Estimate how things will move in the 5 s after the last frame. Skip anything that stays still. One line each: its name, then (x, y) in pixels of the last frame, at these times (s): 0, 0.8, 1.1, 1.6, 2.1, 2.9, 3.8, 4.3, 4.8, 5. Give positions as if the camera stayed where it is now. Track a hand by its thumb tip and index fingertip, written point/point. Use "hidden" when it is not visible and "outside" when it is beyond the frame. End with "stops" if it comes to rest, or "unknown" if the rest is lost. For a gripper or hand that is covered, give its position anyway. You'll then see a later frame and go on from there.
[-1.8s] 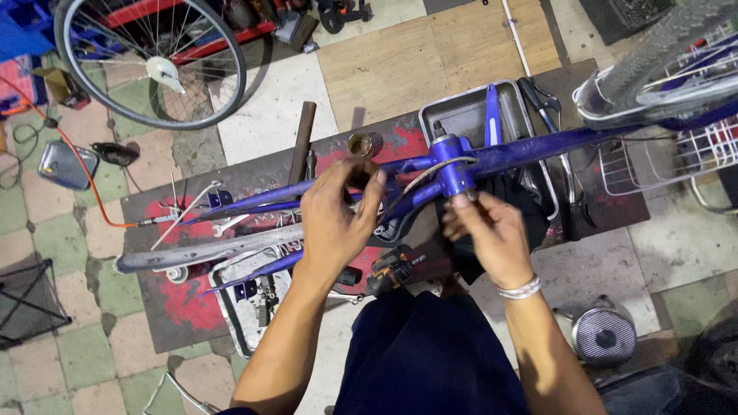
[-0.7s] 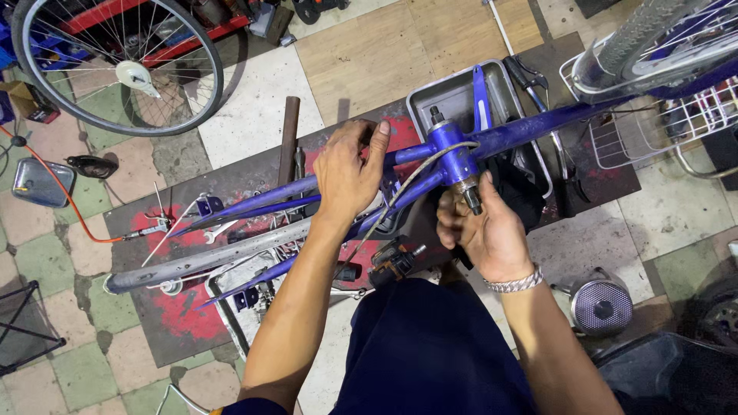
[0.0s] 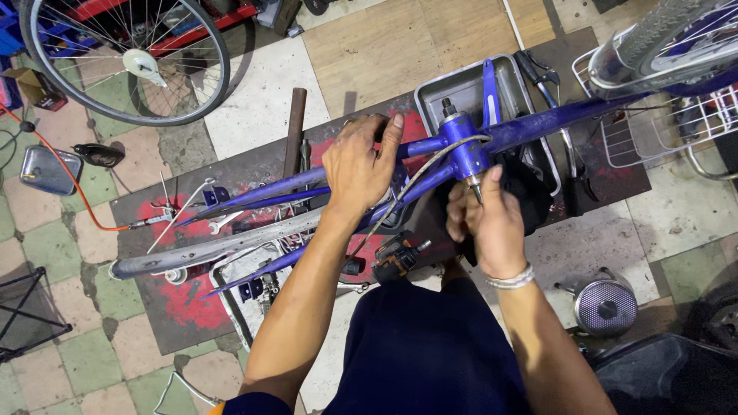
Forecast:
black cloth rag: (528, 198) (528, 198) (528, 198) (528, 198) (528, 198) (512, 202) (500, 204) (504, 201) (528, 198) (523, 193)
silver threaded bottom bracket cup: (474, 180) (483, 179) (485, 176) (487, 178) (489, 181) (509, 157) stops
left hand: (398, 119)/(388, 128) (407, 121)/(394, 128) (410, 123)/(396, 135) (412, 125)/(398, 135) (412, 123)/(395, 129) (447, 244)/(504, 223) (513, 199)/(517, 198) (554, 194)/(531, 187) (528, 240)/(524, 211) (565, 239)/(553, 204)
right hand: (485, 171)/(469, 187) (461, 182)/(484, 182) (466, 176)/(485, 182) (472, 180)/(493, 182) (480, 168)/(488, 182) (491, 226)/(528, 193) (521, 200)/(506, 199) (536, 182)/(517, 183) (565, 170)/(535, 173) (536, 198)/(532, 178)

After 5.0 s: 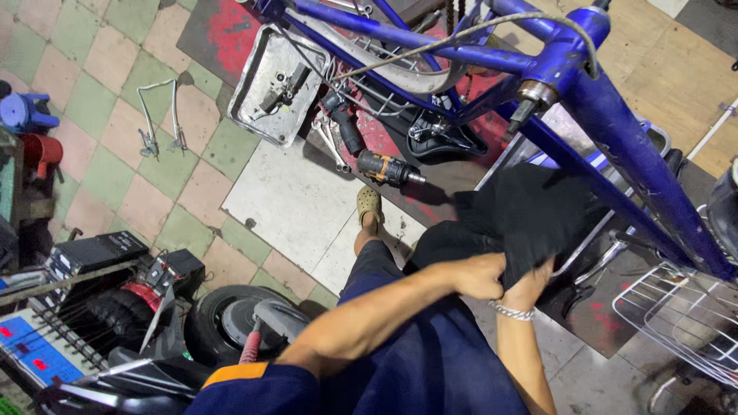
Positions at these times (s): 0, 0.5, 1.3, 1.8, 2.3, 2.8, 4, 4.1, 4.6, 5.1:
black cloth rag: (519, 225) (492, 209) (527, 213) (513, 223) stops
large steel wrench: hidden hidden (327, 10) (327, 10) (327, 10) (340, 7) hidden hidden (474, 222) hidden
left hand: (502, 291)/(528, 262) (507, 296)/(526, 238) (516, 242)/(520, 238) (339, 202)/(344, 199) (337, 98)/(336, 89) (370, 61)/(372, 53) (368, 233)/(381, 223) (405, 249)/(416, 229) (388, 220)/(396, 204) (371, 68)/(367, 52)
right hand: (521, 238)/(540, 224) (549, 218)/(558, 211) (569, 215)/(599, 212) (430, 208)/(435, 201) (349, 202)/(359, 194) (348, 215)/(357, 216) (393, 245)/(406, 186) (427, 256)/(444, 223) (419, 209)/(418, 196) (475, 147)/(487, 104)

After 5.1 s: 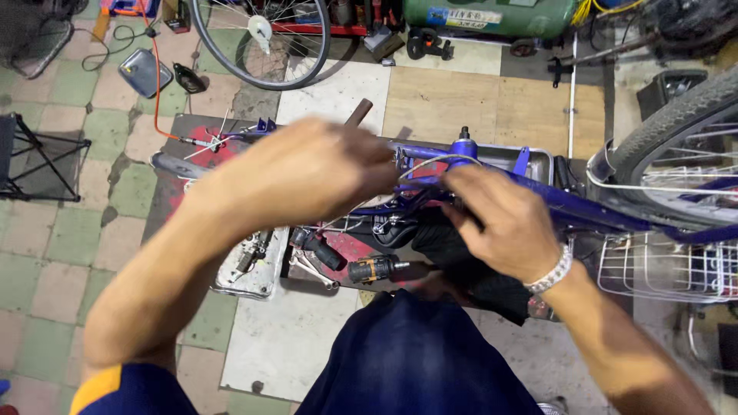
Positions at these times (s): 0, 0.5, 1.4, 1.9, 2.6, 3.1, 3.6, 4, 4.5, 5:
large steel wrench: (417, 179) (371, 142) (447, 134) (499, 197) (541, 196) (518, 159) (518, 185) (439, 220) (500, 181) (545, 180)
silver threaded bottom bracket cup: hidden hidden hidden (467, 186) (458, 186) (445, 181) (455, 184) (456, 202) (448, 186) (456, 180)
left hand: (381, 188)/(374, 181) (413, 115)/(437, 88) (462, 179)/(484, 179) (449, 179)/(476, 182) (451, 179)/(475, 190) (457, 195)/(475, 195) (463, 203)/(472, 202) (451, 211)/(457, 224) (450, 211)/(456, 227) (452, 205)/(457, 220)
right hand: (452, 209)/(448, 182) (441, 184)/(449, 166) (460, 186)/(476, 180) (501, 203)/(518, 201) (504, 217)/(528, 207) (486, 190)/(497, 192) (502, 203)/(520, 207) (454, 234)/(451, 226) (488, 215)/(507, 219) (484, 213)/(499, 213)

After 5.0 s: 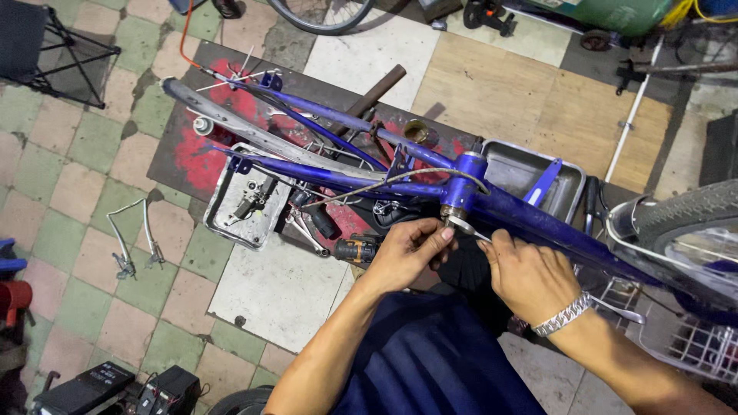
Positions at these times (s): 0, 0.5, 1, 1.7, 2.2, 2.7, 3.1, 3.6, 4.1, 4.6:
large steel wrench: (536, 267) (519, 249) (516, 250) (450, 242) (441, 265) (542, 269) (589, 234) (552, 205) (569, 234) (526, 259)
left hand: (450, 232)/(452, 247) (457, 233)/(453, 248) (434, 194)/(421, 162) (466, 195)/(455, 162) (458, 190)/(452, 156) (456, 182)/(453, 150) (456, 185)/(455, 145) (439, 230)/(455, 145) (438, 229)/(450, 146) (444, 231)/(449, 150)
right hand: (485, 246)/(502, 249) (491, 243)/(505, 247) (488, 242)/(503, 244) (441, 230)/(436, 222) (428, 260)/(435, 257) (486, 260)/(520, 258) (490, 231)/(503, 236) (461, 225)/(481, 226) (480, 225)/(495, 224) (489, 242)/(506, 251)

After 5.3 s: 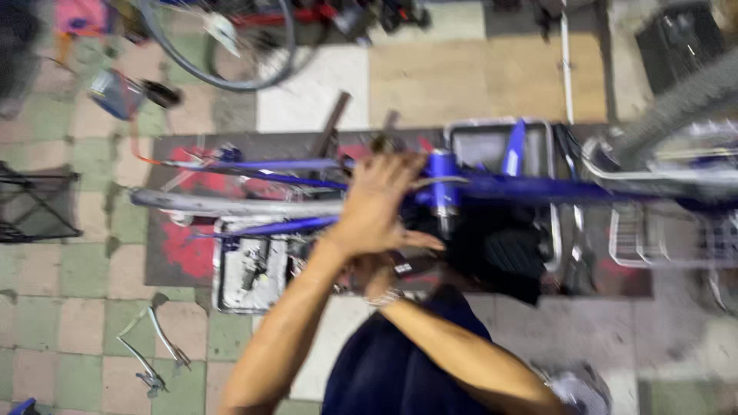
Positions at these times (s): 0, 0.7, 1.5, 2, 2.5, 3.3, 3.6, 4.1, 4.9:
large steel wrench: (565, 221) (604, 223) (569, 172) (581, 222) (478, 228) (444, 237) (471, 231) (462, 230) (441, 236)
silver threaded bottom bracket cup: (445, 211) (453, 201) (460, 200) (458, 205) (455, 212) (448, 225) (444, 222) (446, 221) (443, 235)
left hand: (440, 251)/(423, 153) (456, 239)/(431, 137) (460, 236)/(431, 136) (451, 243)/(424, 145) (444, 244)/(418, 148) (447, 247)/(428, 148) (449, 247)/(425, 150) (451, 250)/(426, 149) (458, 250)/(436, 151)
right hand: (338, 248)/(339, 242) (519, 224)/(541, 215) (494, 200)/(506, 185) (502, 227)/(531, 223) (470, 221)/(468, 210) (412, 239)/(428, 224) (459, 224)/(467, 224) (450, 223)/(442, 214) (383, 253)/(374, 233)

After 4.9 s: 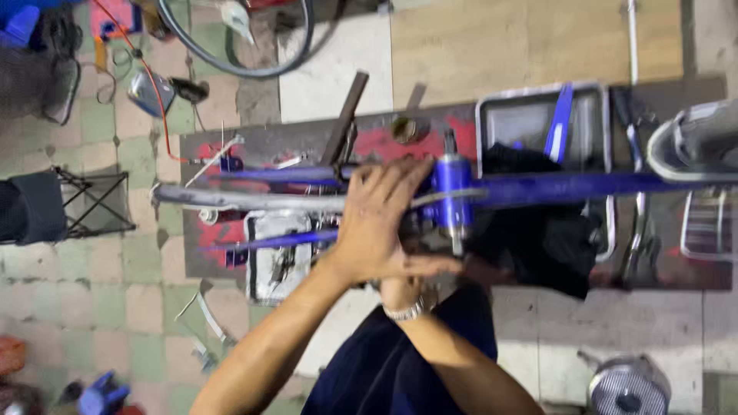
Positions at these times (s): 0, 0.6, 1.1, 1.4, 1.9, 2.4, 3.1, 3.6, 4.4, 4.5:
large steel wrench: (451, 238) (440, 238) (460, 236) (443, 236) (532, 255) (463, 239) (481, 237) (452, 234) (457, 237) (448, 233)
silver threaded bottom bracket cup: (457, 232) (458, 216) (458, 220) (452, 222) (459, 225) stops
left hand: (456, 274)/(426, 158) (447, 279)/(422, 159) (453, 277)/(430, 156) (452, 276)/(429, 157) (456, 274)/(429, 160) (451, 278)/(423, 163) (453, 276)/(425, 159) (447, 272)/(422, 161) (436, 260)/(423, 159) (434, 263)/(420, 159)
right hand: (388, 257)/(380, 234) (434, 246)/(411, 245) (436, 240)/(441, 233) (434, 242)/(426, 229) (477, 243)/(479, 235) (456, 242)/(445, 237) (473, 233)/(462, 213) (430, 233)/(432, 219) (446, 233)/(443, 224) (436, 234)/(433, 222)

